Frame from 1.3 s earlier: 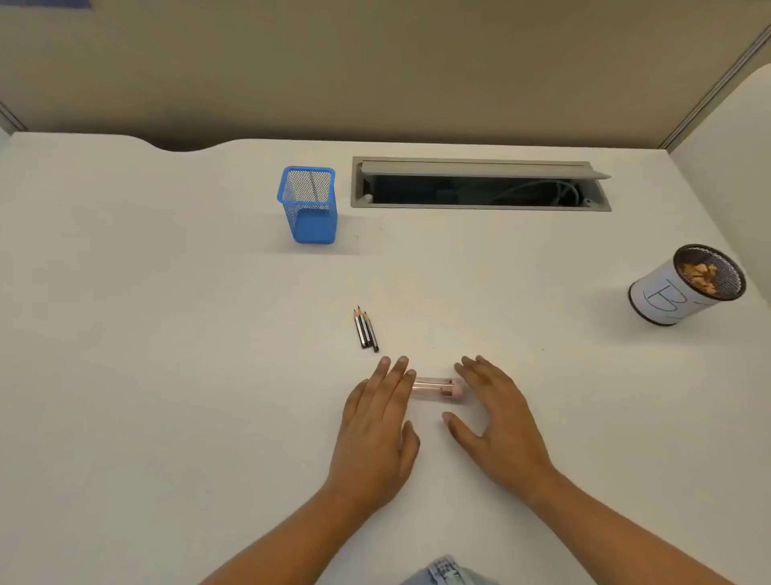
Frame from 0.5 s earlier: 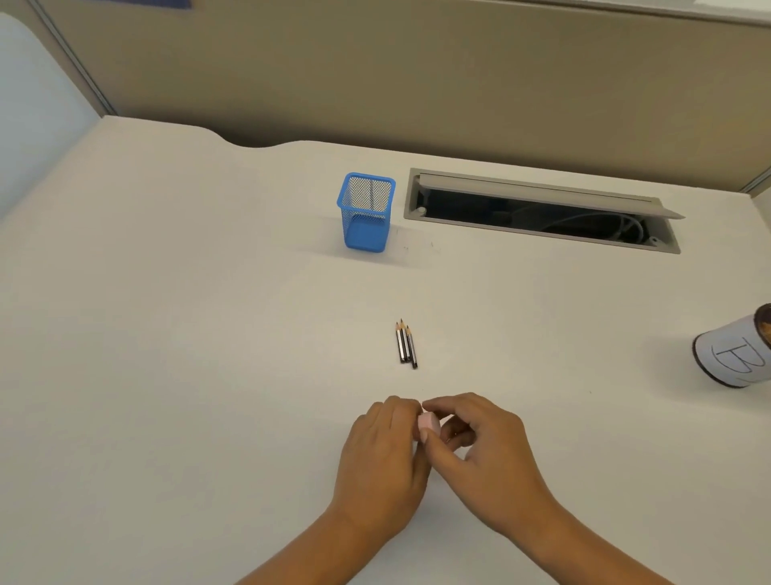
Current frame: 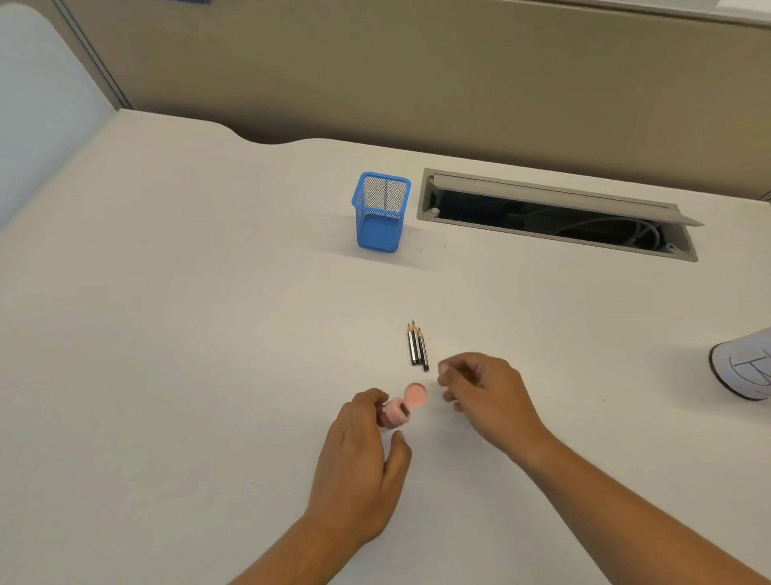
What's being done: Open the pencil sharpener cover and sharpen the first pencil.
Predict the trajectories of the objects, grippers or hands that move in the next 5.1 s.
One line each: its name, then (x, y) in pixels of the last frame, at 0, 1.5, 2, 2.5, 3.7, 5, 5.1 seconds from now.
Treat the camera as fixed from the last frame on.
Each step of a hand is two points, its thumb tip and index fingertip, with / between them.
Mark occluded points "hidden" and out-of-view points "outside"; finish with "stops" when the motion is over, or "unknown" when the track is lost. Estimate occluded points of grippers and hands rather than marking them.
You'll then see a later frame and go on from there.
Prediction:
pink and clear pencil sharpener: (396, 413) (469, 524) outside outside outside (511, 573) (518, 578)
short black pencil: (423, 350) (549, 574) outside outside hidden outside hidden
left hand: (400, 434)/(395, 404) (461, 541)/(473, 520) outside outside outside outside/(561, 564) outside/(572, 572)
right hand: (444, 369)/(439, 373) (564, 572)/(547, 563) outside/(586, 564) outside outside outside outside

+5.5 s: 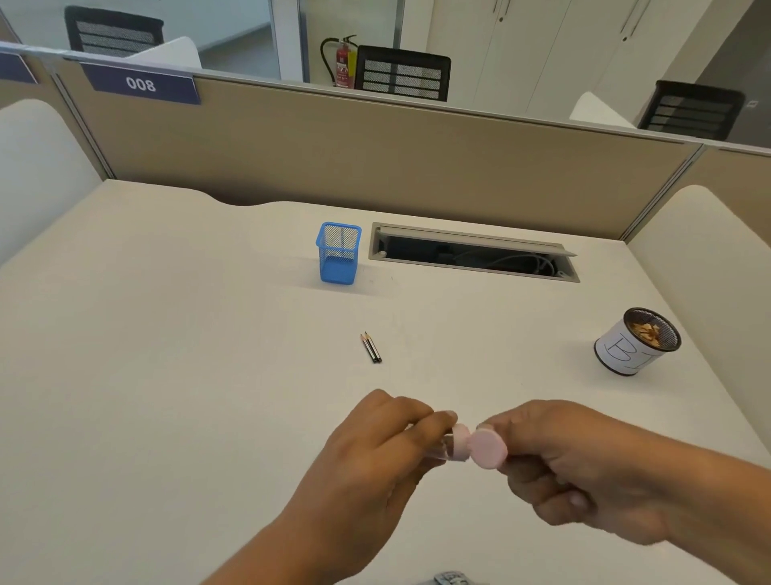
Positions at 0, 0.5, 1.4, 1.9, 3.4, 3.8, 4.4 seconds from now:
pink and clear pencil sharpener: (451, 444) (443, 415) (463, 430) (446, 415) (451, 410) (442, 400) (439, 402)
left hand: (442, 438)/(455, 405) (442, 422)/(456, 387) (451, 424)/(463, 393) (450, 425)/(466, 391) (442, 408)/(449, 379) (433, 404)/(438, 383) (431, 409)/(439, 389)
right hand: (473, 441)/(516, 455) (478, 410)/(508, 436) (479, 424)/(522, 433) (486, 419)/(507, 426) (481, 399)/(505, 446) (463, 383)/(480, 416) (469, 382)/(486, 426)

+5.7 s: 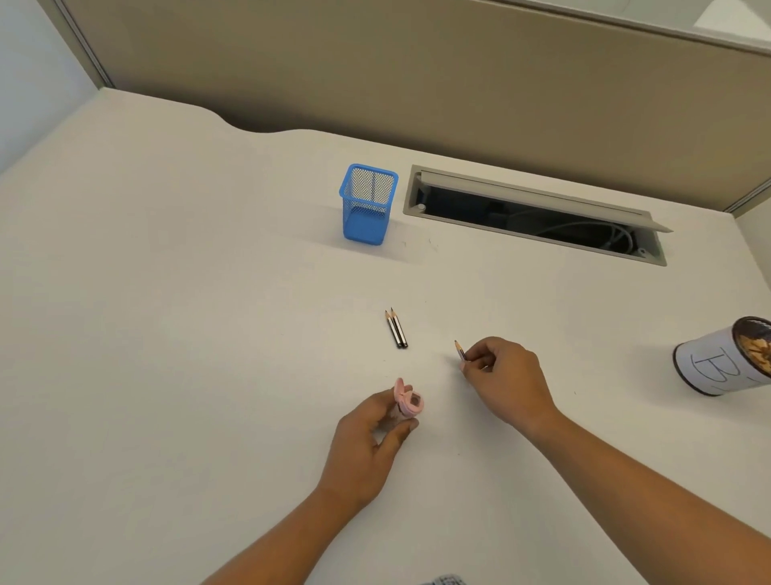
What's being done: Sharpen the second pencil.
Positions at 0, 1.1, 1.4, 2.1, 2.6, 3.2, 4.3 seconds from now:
pink and clear pencil sharpener: (408, 403) (411, 418) (436, 439) (441, 459) (440, 447) (442, 461) (404, 396)
short black pencil: (461, 353) (464, 407) hidden hidden hidden hidden (458, 336)
left hand: (408, 421)/(412, 390) (425, 430)/(434, 395) (442, 450)/(459, 412) (451, 470)/(469, 435) (456, 462)/(470, 428) (452, 468)/(454, 430) (408, 408)/(411, 384)
right hand: (467, 365)/(465, 364) (455, 404)/(451, 398) (476, 442)/(495, 471) (476, 446)/(529, 505) (492, 455)/(496, 457) (466, 454)/(500, 505) (457, 349)/(461, 345)

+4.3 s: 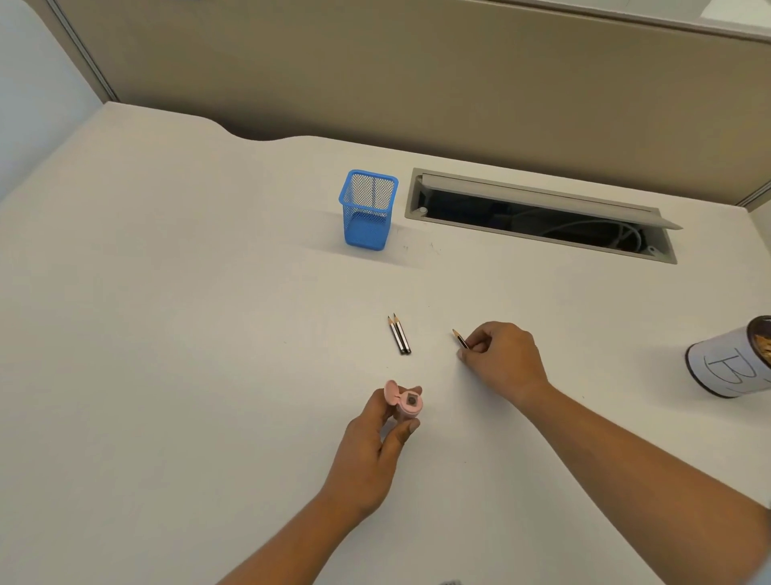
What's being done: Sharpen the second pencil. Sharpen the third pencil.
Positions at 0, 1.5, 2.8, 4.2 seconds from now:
pink and clear pencil sharpener: (407, 404) (414, 418) (437, 582) (453, 576)
short black pencil: (461, 341) hidden (467, 365) (467, 365)
short black pencil: (402, 334) (410, 325) outside outside
left hand: (411, 416)/(414, 391) (412, 432)/(419, 401) outside/(473, 550) outside/(478, 541)
right hand: (461, 354)/(465, 350) (421, 343)/(419, 328) outside/(498, 581) outside

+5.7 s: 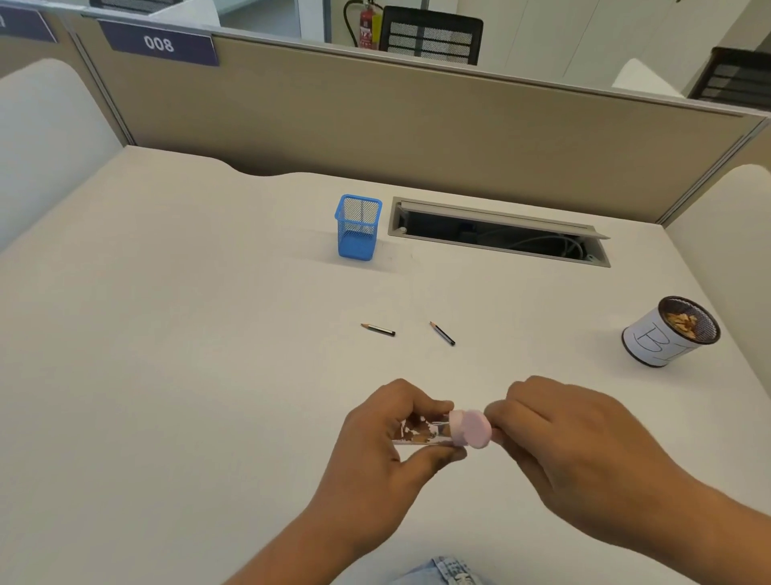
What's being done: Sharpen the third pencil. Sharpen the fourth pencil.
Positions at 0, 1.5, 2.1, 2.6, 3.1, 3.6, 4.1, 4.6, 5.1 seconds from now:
pink and clear pencil sharpener: (438, 429) (409, 404) (410, 373) (410, 398) (399, 376) (398, 379) (397, 370) (402, 372) (442, 397)
short black pencil: hidden (483, 398) (447, 353) (439, 340) (440, 342) (441, 345) stops
short black pencil: (378, 329) (378, 329) (378, 329) (378, 329) (378, 329) (378, 329) (380, 331) (463, 345) (515, 396)
left hand: (460, 443)/(445, 419) (416, 413)/(413, 391) (415, 385)/(418, 369) (411, 405)/(415, 386) (404, 388)/(406, 365) (400, 390)/(404, 370) (402, 382)/(397, 360) (419, 380)/(417, 353) (456, 414)/(462, 375)
right hand: (496, 435)/(500, 439) (486, 400)/(511, 428) (455, 363)/(453, 366) (450, 350)/(444, 347) (448, 351)/(445, 351) (412, 328)/(410, 321) (392, 331)/(384, 321) (465, 356)/(456, 347) (506, 407)/(491, 400)

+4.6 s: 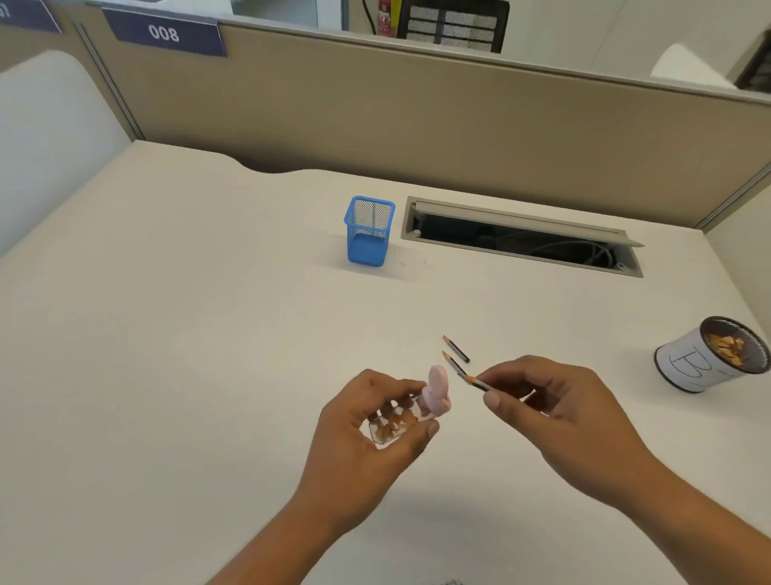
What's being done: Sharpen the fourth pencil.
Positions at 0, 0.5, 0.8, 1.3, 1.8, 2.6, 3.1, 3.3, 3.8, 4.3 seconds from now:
pink and clear pencil sharpener: (412, 413) (458, 458) (467, 492) (473, 498) (464, 484) (466, 489) (460, 479) (462, 489) (450, 485) (455, 511)
short black pencil: (482, 385) (546, 464) (544, 489) hidden hidden hidden hidden hidden (528, 485) (494, 516)
left hand: (431, 423)/(429, 392) (473, 479)/(482, 434) (491, 516)/(498, 478) (466, 501)/(476, 484) (470, 494)/(465, 474) (466, 490)/(472, 483) (471, 490)/(454, 472) (474, 501)/(465, 484) (455, 492)/(451, 477) (455, 516)/(453, 509)
right hand: (484, 396)/(474, 387) (533, 472)/(516, 469) (536, 490)/(515, 465) (513, 495)/(561, 553) (524, 498)/(527, 526) (502, 490)/(531, 530) (528, 494)/(520, 490) (523, 504)/(528, 524) (504, 493)/(500, 489) (495, 511)/(526, 556)

